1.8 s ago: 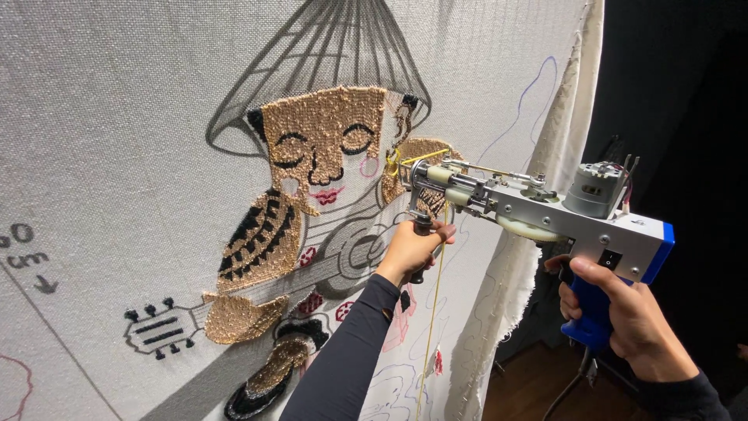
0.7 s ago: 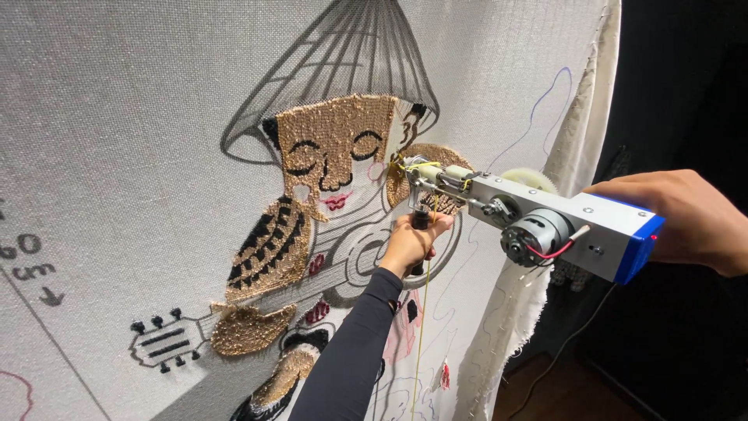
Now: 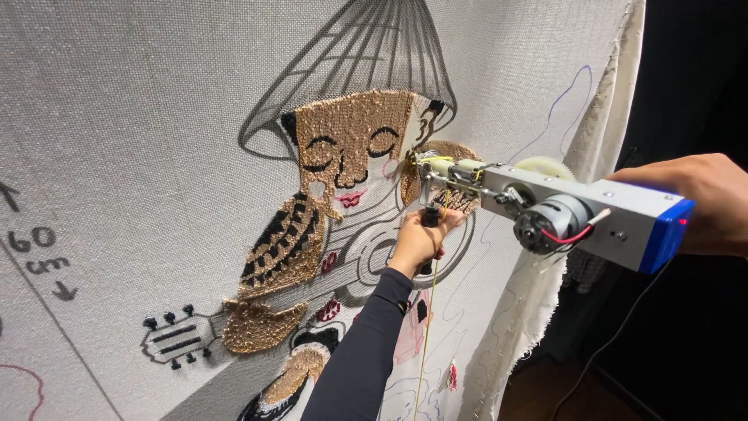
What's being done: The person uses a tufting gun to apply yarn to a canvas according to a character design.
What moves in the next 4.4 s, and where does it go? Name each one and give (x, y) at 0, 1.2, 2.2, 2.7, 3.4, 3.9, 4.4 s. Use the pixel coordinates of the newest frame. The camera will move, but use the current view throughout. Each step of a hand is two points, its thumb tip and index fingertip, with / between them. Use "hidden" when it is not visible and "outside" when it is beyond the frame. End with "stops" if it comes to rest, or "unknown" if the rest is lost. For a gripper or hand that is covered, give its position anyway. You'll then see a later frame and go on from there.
silver and blue tufting gun: (559, 207) (561, 209) (558, 216) (561, 224) (575, 245) (617, 283) (613, 285)
left hand: (456, 213)/(456, 220) (449, 216)/(450, 223) (447, 223)/(442, 230) (440, 220)/(436, 230) (457, 230)/(449, 233) (496, 251)/(486, 246) (504, 257)/(495, 253)
right hand: (625, 243)/(605, 192) (621, 242)/(604, 201) (607, 260)/(590, 232) (580, 275)/(578, 244) (572, 298)/(567, 286) (615, 329)/(595, 310) (611, 336)/(586, 315)

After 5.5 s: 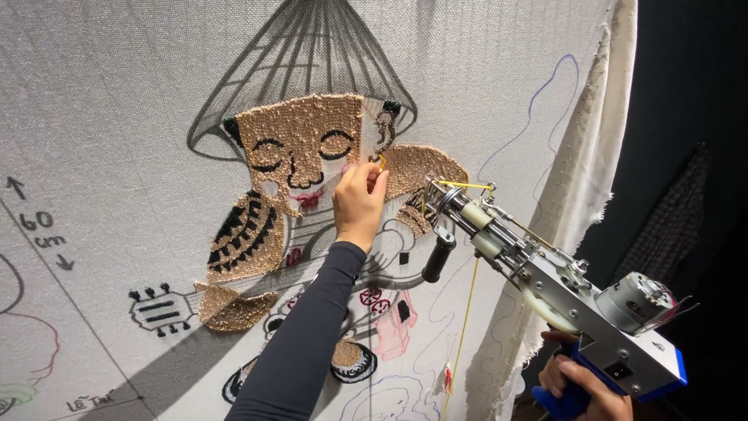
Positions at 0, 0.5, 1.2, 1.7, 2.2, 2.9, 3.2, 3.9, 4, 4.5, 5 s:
silver and blue tufting gun: (567, 304) (574, 315) (563, 309) (559, 296) (532, 272) (514, 253) (491, 240) (481, 237) (481, 236) (478, 239) (478, 249)
left hand: (385, 172)/(377, 171) (393, 198)/(378, 189) (441, 282)/(437, 253) (445, 269)/(444, 273) (424, 259)/(417, 261) (418, 247)/(409, 248) (409, 232)/(406, 235) (398, 216)/(380, 227) (394, 214)/(376, 226) (390, 210)/(379, 223) (396, 208)/(383, 225)
right hand: (565, 358)/(551, 334) (565, 368)/(551, 347) (559, 370)/(554, 352) (550, 362)/(539, 344) (518, 328)/(499, 319) (496, 305)/(481, 301) (465, 292)/(450, 287) (451, 283)/(433, 285) (451, 283)/(433, 289) (448, 285)/(433, 293) (444, 294)/(438, 299)

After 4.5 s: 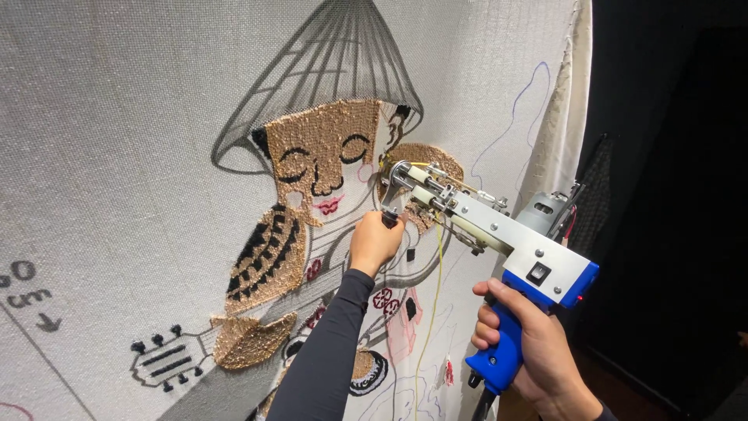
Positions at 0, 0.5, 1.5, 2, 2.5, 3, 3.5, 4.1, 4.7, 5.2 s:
silver and blue tufting gun: (507, 234) (508, 244) (497, 248) (494, 250) (560, 259) (490, 276) (347, 316) (335, 315) stops
left hand: (404, 217)/(393, 231) (411, 214)/(398, 233) (415, 212)/(411, 223) (416, 214)/(418, 224) (452, 238)/(457, 244) (392, 278)/(399, 283) (278, 346)/(283, 347) (272, 347)/(278, 349) (270, 351)/(276, 354) (270, 353)/(274, 355)
right hand: (495, 283)/(478, 294) (491, 292)/(481, 299) (493, 307)/(502, 307) (500, 308)/(505, 289) (565, 325)/(564, 296) (577, 316)/(509, 303) (373, 192)/(378, 187) (374, 198)/(379, 177) (365, 203)/(371, 169) (374, 196)/(381, 164)

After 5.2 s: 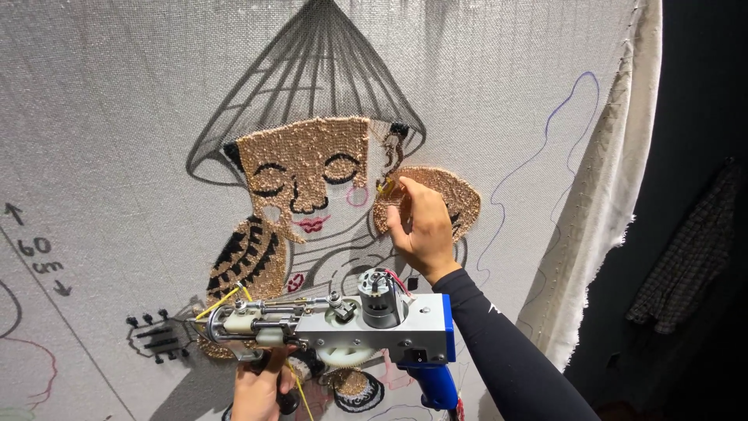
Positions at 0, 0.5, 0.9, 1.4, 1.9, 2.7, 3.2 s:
silver and blue tufting gun: (347, 326) (347, 332) (347, 331) (341, 337) (341, 330) (328, 331) (384, 355)
left hand: (281, 347)/(287, 349) (283, 353)/(291, 353) (284, 353)/(289, 354) (279, 360)/(285, 357) (282, 353)/(285, 355) (266, 365)/(275, 364) (301, 377)/(301, 372)
right hand: (389, 209)/(398, 176) (372, 224)/(379, 181) (369, 221)/(373, 180) (369, 224)/(386, 178) (427, 227)/(438, 195) (422, 252)/(424, 225) (463, 404)/(424, 370)

